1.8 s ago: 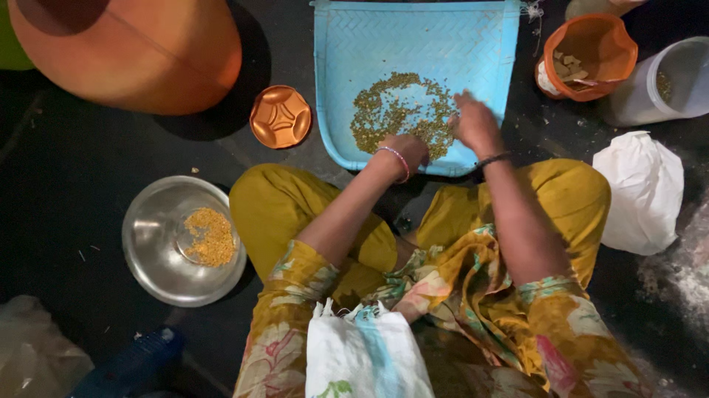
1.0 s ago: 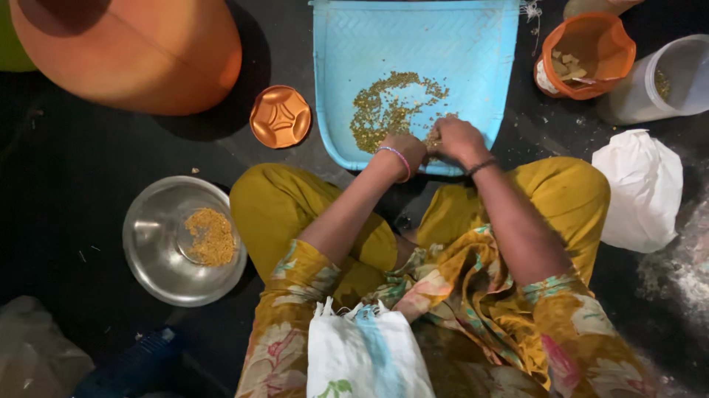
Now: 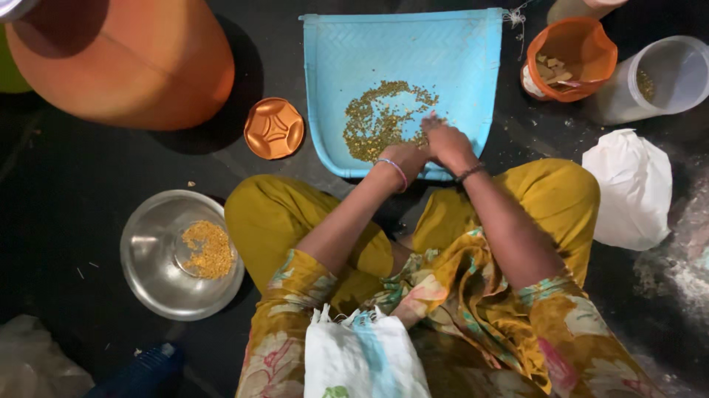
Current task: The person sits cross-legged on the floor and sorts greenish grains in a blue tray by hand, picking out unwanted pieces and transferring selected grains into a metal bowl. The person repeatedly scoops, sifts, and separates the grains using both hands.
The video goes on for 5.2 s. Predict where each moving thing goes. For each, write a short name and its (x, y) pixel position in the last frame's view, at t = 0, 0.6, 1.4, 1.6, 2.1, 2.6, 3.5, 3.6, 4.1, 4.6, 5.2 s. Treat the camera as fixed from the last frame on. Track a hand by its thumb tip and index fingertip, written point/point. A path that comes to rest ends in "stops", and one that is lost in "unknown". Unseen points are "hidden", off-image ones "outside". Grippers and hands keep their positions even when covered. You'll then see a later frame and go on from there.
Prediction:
green grains: (385, 122) (388, 118) (411, 127) (415, 121) (409, 137) (404, 141) stops
left hand: (417, 165)/(427, 162) (421, 160)/(411, 153) (406, 110)/(416, 105) (396, 108)/(410, 104) (393, 95)/(417, 97) (391, 95)/(414, 97) (385, 95)/(411, 97) (387, 93)/(413, 97) (391, 95)/(415, 98) (396, 100)/(415, 98) (394, 98)/(407, 93)
right hand: (421, 142)/(421, 118) (419, 153)/(426, 143) (428, 120)/(416, 114) (435, 111)/(426, 95) (438, 100)/(432, 80) (435, 101)/(431, 91) (417, 118)/(425, 114) (419, 118)/(426, 115) (424, 109)/(432, 111) (424, 98)/(426, 104) (433, 95)/(431, 87)

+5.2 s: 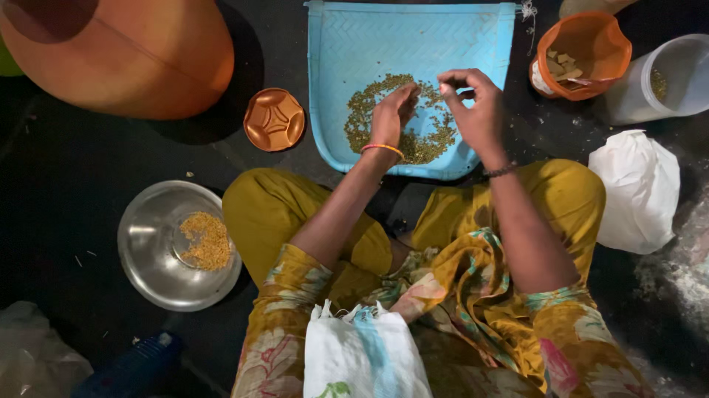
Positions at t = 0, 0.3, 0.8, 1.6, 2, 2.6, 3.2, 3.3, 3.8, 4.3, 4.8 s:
green grains: (415, 130) (415, 130) (415, 130) (415, 130) (415, 130) (408, 130) (407, 129) (407, 129) (401, 125) (408, 130) (408, 130)
left hand: (401, 89)/(415, 85) (409, 94)/(416, 93) (412, 94)/(422, 90) (372, 65)/(384, 76) (381, 64)/(391, 64) (375, 69)/(391, 67) (366, 63)/(394, 59) (360, 61)/(386, 56) (360, 63)/(385, 57) (365, 64)/(388, 55) (370, 66)/(392, 59)
right hand: (443, 87)/(441, 78) (450, 85)/(454, 66) (430, 98)/(434, 72) (459, 77)/(462, 67) (432, 118)/(441, 79) (437, 134)/(447, 126) (437, 111)/(426, 104) (454, 97)/(446, 94) (419, 147)/(416, 147) (467, 97)/(465, 93) (462, 106)/(462, 111)

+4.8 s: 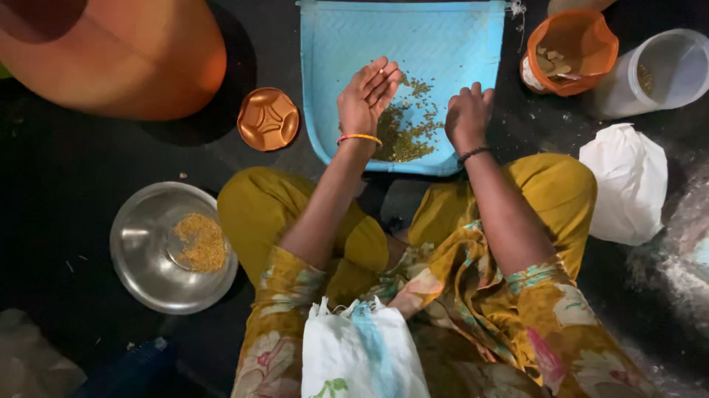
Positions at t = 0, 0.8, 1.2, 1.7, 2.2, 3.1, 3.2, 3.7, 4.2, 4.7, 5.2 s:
green grains: (401, 128) (401, 128) (401, 128) (401, 128) (402, 116) (405, 124) (405, 124) (384, 120) (389, 120) stops
few yellow lentils: (380, 71) (384, 75) (394, 83) hidden hidden hidden hidden (291, 66) (314, 57) (338, 67) (340, 73)
left hand: (361, 68)/(383, 61) (367, 72)/(387, 67) (382, 76)/(396, 73) (386, 81)/(403, 80) (365, 71)/(381, 78) (364, 69)/(384, 72) (359, 68)/(383, 64) (239, 44)/(282, 9) (264, 46)/(307, 19) (294, 51)/(339, 29) (301, 53)/(347, 33)
right hand: (455, 106)/(455, 112) (446, 120)/(452, 122) (430, 85)/(436, 85) (446, 74)/(445, 68) (388, 154)/(382, 140) (458, 94)/(453, 93) (456, 110)/(454, 111) (420, 127)/(414, 126) (439, 88)/(436, 77) (438, 131)/(439, 134) (420, 118)/(412, 117)

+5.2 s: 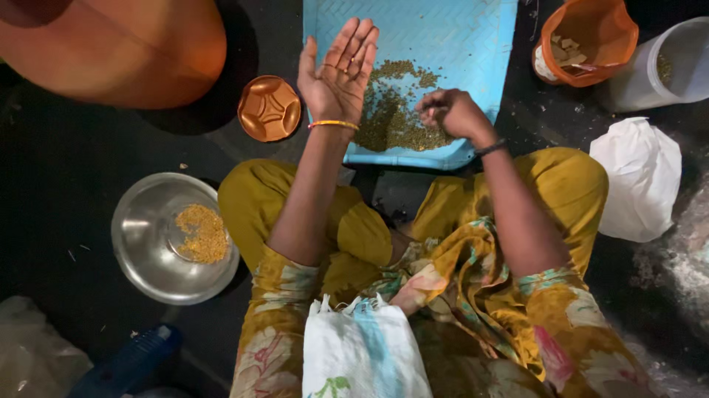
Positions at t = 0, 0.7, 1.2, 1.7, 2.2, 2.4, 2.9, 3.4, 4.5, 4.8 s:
green grains: (397, 116) (411, 123) (411, 123) (411, 123) (406, 116) (405, 116) (406, 116) (409, 123) stops
few yellow lentils: (348, 64) (360, 73) (397, 93) (395, 95) (386, 89) stops
left hand: (307, 43)/(356, 22) (326, 42)/(374, 30) (393, 72)/(410, 69) (391, 73)/(410, 69) (379, 69)/(399, 61) (377, 68)/(398, 60) (379, 68)/(400, 60) (373, 61)/(394, 53) (372, 64)/(395, 56) (374, 66)/(396, 58)
right hand: (428, 111)/(419, 110) (437, 90)/(438, 71) (434, 76)/(442, 52) (456, 76)/(459, 59) (409, 146)/(403, 132) (423, 153)/(418, 151) (415, 150)/(411, 143) (461, 88)/(460, 84) (432, 102)/(435, 102) (429, 103)/(433, 103)

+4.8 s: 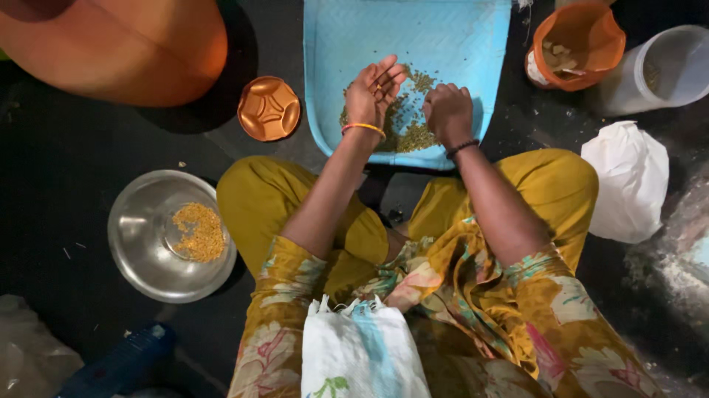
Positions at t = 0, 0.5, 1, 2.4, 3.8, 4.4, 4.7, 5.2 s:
few yellow lentils: (378, 87) (381, 88) (390, 98) (388, 95) (366, 75) (361, 74) (364, 74) (370, 76)
left hand: (369, 68)/(391, 61) (372, 68)/(396, 61) (380, 78)/(402, 72) (384, 73)/(403, 69) (355, 51)/(378, 43) (343, 52)/(371, 41) (346, 51)/(374, 41) (355, 54)/(382, 46)
right hand: (423, 105)/(428, 105) (425, 109)/(431, 104) (423, 82)/(430, 78) (434, 148)/(444, 131) (435, 110)/(425, 108) (462, 78)/(452, 58) (450, 90)/(447, 85) (402, 129)/(399, 121)

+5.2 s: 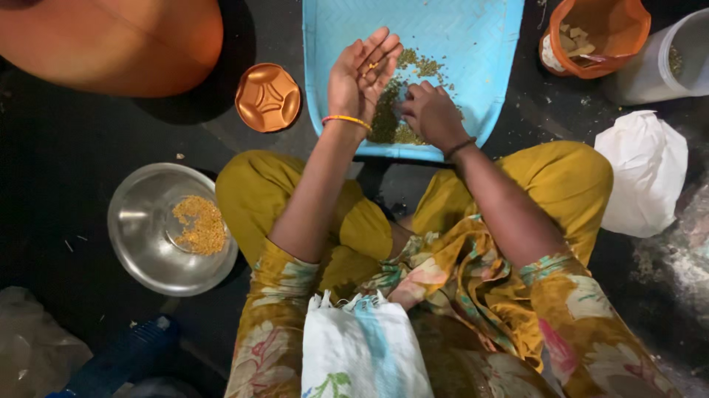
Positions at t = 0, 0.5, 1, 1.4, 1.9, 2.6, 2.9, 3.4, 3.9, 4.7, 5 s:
few yellow lentils: (371, 66) (372, 69) (374, 70) (372, 70) (376, 70) (376, 73) (381, 76) (401, 87) hidden hidden hidden
left hand: (356, 43)/(384, 34) (356, 46)/(385, 38) (359, 46)/(387, 37) (358, 47)/(387, 39) (360, 47)/(390, 39) (363, 50)/(391, 42) (369, 53)/(395, 45) (393, 69)/(414, 68) (363, 45)/(375, 38) (174, 153)/(146, 142) (338, 36)/(357, 2)
right hand: (404, 121)/(401, 113) (406, 118)/(406, 115) (406, 112)/(405, 110) (412, 104)/(412, 98) (407, 112)/(404, 107) (403, 118)/(403, 109) (415, 81)/(419, 84) (434, 70)/(429, 65) (434, 64)/(435, 60) (438, 70)/(438, 68) (418, 111)/(425, 101)

